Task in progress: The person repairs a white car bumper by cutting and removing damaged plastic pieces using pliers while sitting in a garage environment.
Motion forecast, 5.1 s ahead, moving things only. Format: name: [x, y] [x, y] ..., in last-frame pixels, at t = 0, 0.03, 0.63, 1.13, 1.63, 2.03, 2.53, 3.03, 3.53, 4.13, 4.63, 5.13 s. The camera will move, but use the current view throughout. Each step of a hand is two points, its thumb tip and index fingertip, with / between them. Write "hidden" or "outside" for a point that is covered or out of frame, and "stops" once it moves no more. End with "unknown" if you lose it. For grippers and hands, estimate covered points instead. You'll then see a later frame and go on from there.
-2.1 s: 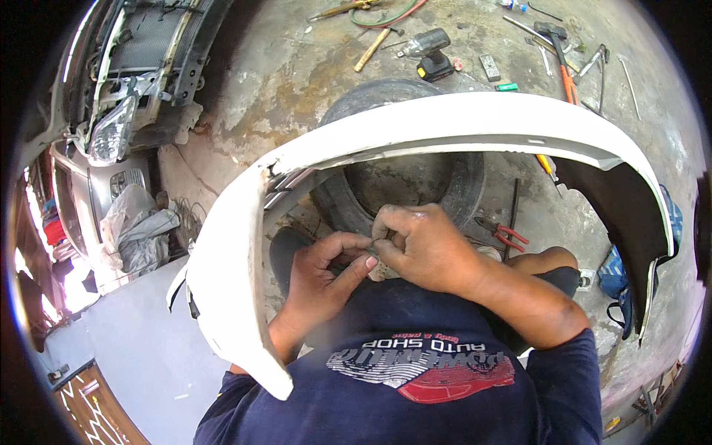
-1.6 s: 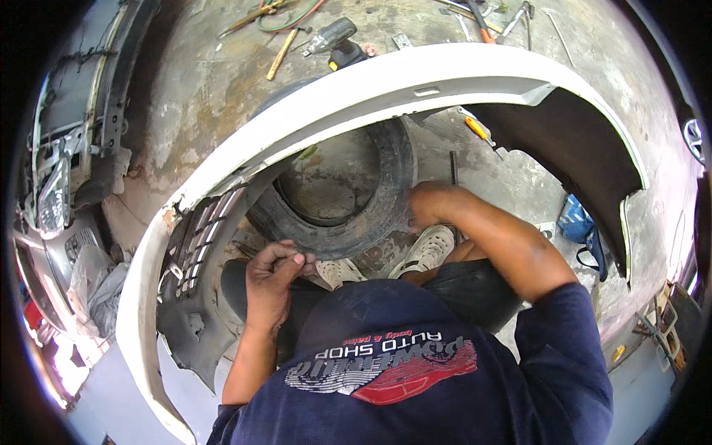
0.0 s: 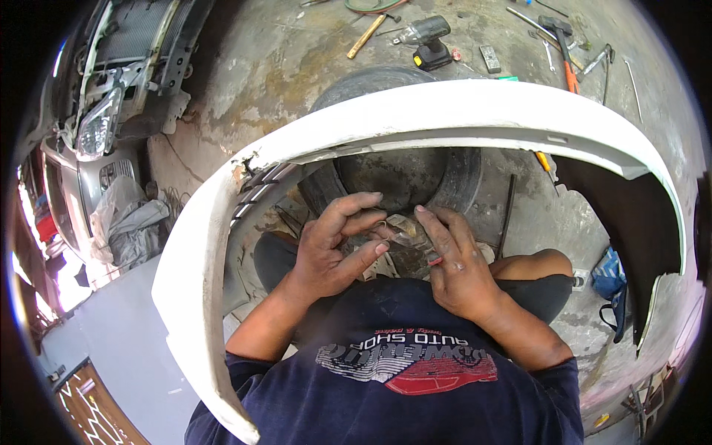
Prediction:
red-handled pliers: [423, 250] [422, 250] [425, 249] [430, 242] [428, 253] [422, 259] [409, 268] [424, 263] [421, 273] [410, 279] [416, 250] [429, 267]
small bent metal wire: [386, 226] [385, 226] [393, 219] [405, 217] [397, 230] [388, 235] [366, 244] [369, 241] [370, 244] [383, 226] [351, 205] [349, 255]
left hand: [384, 241]/[375, 201] [384, 241]/[376, 197] [389, 233]/[385, 204] [400, 225]/[399, 208] [390, 230]/[395, 242] [387, 240]/[380, 254] [364, 256]/[352, 260] [360, 248]/[345, 253] [367, 250]/[351, 255] [376, 230]/[372, 244] [341, 210]/[346, 224] [339, 256]/[346, 274]
right hand: [439, 261]/[422, 209] [439, 261]/[422, 210] [435, 260]/[421, 207] [441, 250]/[431, 199] [430, 257]/[419, 214] [416, 267]/[410, 231] [402, 282]/[390, 242] [417, 282]/[399, 233] [414, 298]/[393, 260] [391, 297]/[375, 278] [409, 281]/[389, 236] [399, 282]/[392, 252]

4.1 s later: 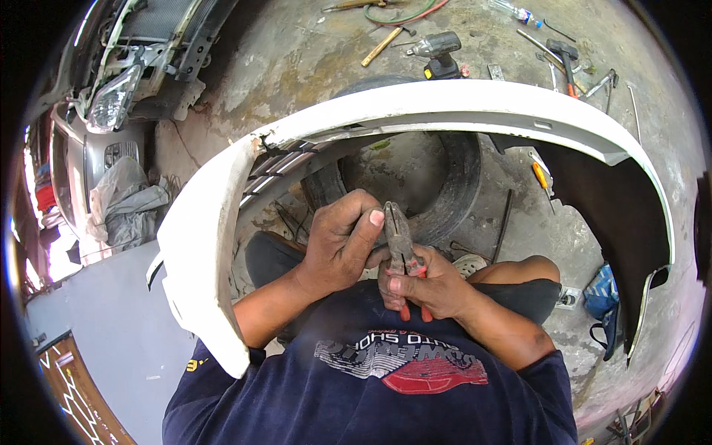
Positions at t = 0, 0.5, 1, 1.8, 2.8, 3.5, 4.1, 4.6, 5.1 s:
red-handled pliers: [406, 261] [415, 239] [426, 253] [367, 241] [390, 229] [384, 253] [386, 243] [348, 229] [312, 205]
small bent metal wire: [384, 211] [355, 189] [349, 236] hidden [330, 200] [337, 211] [322, 194] [313, 187] hidden
left hand: [377, 213]/[371, 229] [345, 192]/[348, 208] [339, 235]/[344, 256] [344, 244]/[341, 235] [322, 208]/[318, 202] [335, 219]/[328, 215] [317, 200]/[314, 196] [301, 208]/[292, 193] [281, 214]/[273, 195]
right hand: [385, 284]/[370, 267] [403, 272]/[387, 229] [394, 269]/[389, 240] [364, 249]/[366, 228] [386, 247]/[378, 224] [360, 276]/[349, 260] [371, 266]/[354, 241] [350, 219]/[335, 185] [308, 208]/[300, 179]

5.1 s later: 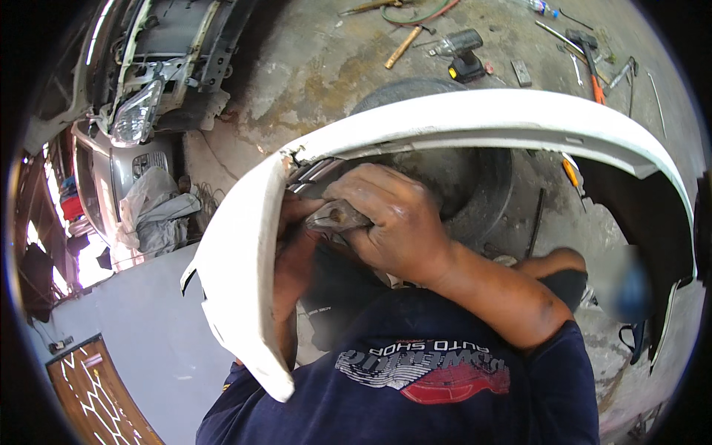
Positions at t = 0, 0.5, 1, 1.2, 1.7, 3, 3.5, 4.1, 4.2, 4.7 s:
white car bumper: [403, 122] [383, 108] [413, 131] [426, 129] [427, 120] [416, 100] [415, 100] [385, 109] [388, 109] [386, 121]
red-handled pliers: [347, 217] [333, 161] [326, 150] [323, 136] [315, 143] [298, 151] [307, 149] [317, 156] [314, 156] [308, 185]
small bent metal wire: hidden hidden hidden hidden [295, 144] hidden hidden [291, 144] [291, 144] [291, 160]
left hand: [318, 224]/[309, 207] [287, 159]/[277, 150] [293, 164]/[285, 149] [294, 169]/[290, 148] [292, 174]/[284, 151] [285, 177]/[277, 149] [283, 208]/[267, 181] [272, 175]/[254, 152] [271, 174]/[252, 149] [274, 182]/[260, 159]
right hand: [344, 220]/[335, 193] [320, 162]/[321, 142] [313, 164]/[321, 140] [303, 152]/[315, 139] [304, 159]/[312, 144] [293, 158]/[303, 151] [299, 158]/[311, 145] [295, 159]/[303, 145] [300, 155]/[306, 144] [300, 178]/[298, 161]

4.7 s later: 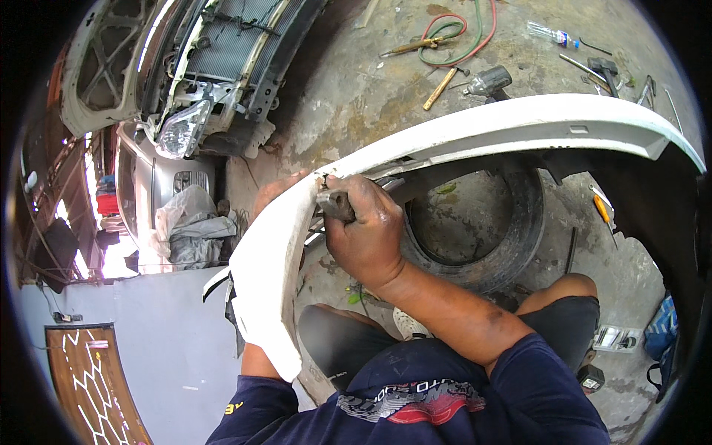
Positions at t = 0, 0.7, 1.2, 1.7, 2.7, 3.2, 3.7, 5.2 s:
white car bumper: [417, 147] [429, 159] [420, 159] [420, 159] [409, 168] [410, 172] [427, 172] [467, 136]
red-handled pliers: [339, 206] [353, 216] [366, 242] [366, 239] [359, 247] [357, 248] [351, 246] [331, 207]
small bent metal wire: [325, 180] [333, 186] hidden hidden [334, 206] [333, 205] [328, 206] hidden
left hand: [308, 203]/[296, 179] [302, 205]/[295, 186] [337, 350]/[337, 350] [306, 339]/[302, 337] [298, 261]/[275, 240] [290, 256]/[279, 242] [291, 243]/[285, 224] [296, 215]/[281, 190]
right hand: [333, 200]/[331, 182] [339, 208]/[342, 189] [349, 228]/[353, 207] [350, 225]/[352, 200] [344, 235]/[339, 209] [340, 235]/[337, 205] [337, 250]/[332, 209] [329, 218]/[334, 192]

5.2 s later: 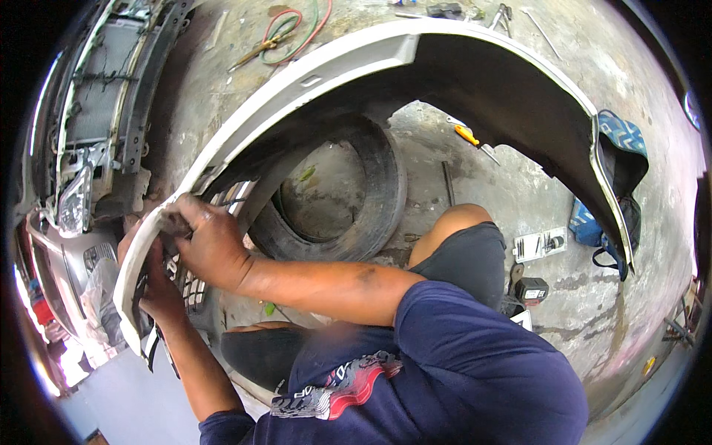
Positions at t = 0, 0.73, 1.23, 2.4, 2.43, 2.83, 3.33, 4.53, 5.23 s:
white car bumper: [267, 117] [224, 154] [227, 160] [207, 137] [206, 136] [228, 159] [229, 145] [228, 145] [219, 145]
red-handled pliers: [176, 224] [209, 215] [233, 229] [290, 229] [290, 229] [289, 250] [266, 234] [180, 258] [175, 253]
small bent metal wire: hidden [187, 229] hidden hidden hidden hidden [167, 202] [170, 196] [166, 194]
left hand: [157, 242]/[141, 224] [181, 245]/[187, 231] [177, 231]/[176, 223] [188, 213]/[188, 204] [191, 213]/[190, 204] [187, 213]/[184, 205] [168, 211]/[166, 201] [165, 277]/[179, 204] [147, 294]/[170, 204]
right hand: [178, 234]/[173, 210] [189, 222]/[192, 209] [213, 245]/[216, 225] [294, 246]/[271, 221] [295, 247]/[272, 223] [278, 253]/[258, 235] [269, 253]/[244, 226] [193, 272]/[163, 258] [177, 266]/[154, 255]

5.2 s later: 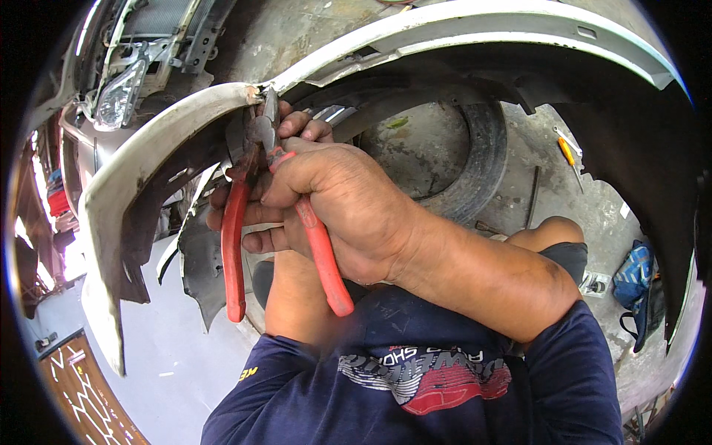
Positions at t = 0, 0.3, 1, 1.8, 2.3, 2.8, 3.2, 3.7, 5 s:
white car bumper: [378, 56] [370, 58] [372, 63] [376, 70] [378, 68] [377, 66] [366, 60] [373, 60] [313, 77]
red-handled pliers: [265, 176] [265, 179] [270, 187] [279, 199] [301, 204] [357, 170] [325, 163] [321, 135] [289, 67]
small bent metal wire: [265, 92] [260, 96] [261, 98] [263, 106] [262, 109] [266, 112] [257, 103] [265, 103] hidden
left hand: [196, 219]/[267, 106] [205, 190]/[275, 100] [226, 195]/[271, 106] [219, 201]/[261, 118] [256, 174]/[280, 122] [281, 150]/[264, 127] [233, 264]/[213, 231] [219, 158]/[208, 132] [222, 101]/[225, 72]
right hand: [266, 195]/[227, 170] [253, 189]/[225, 180] [251, 198]/[231, 185] [259, 206]/[236, 201] [286, 212]/[275, 210] [366, 193]/[344, 162] [337, 192]/[329, 133] [350, 167]/[342, 130] [358, 84]/[336, 42]

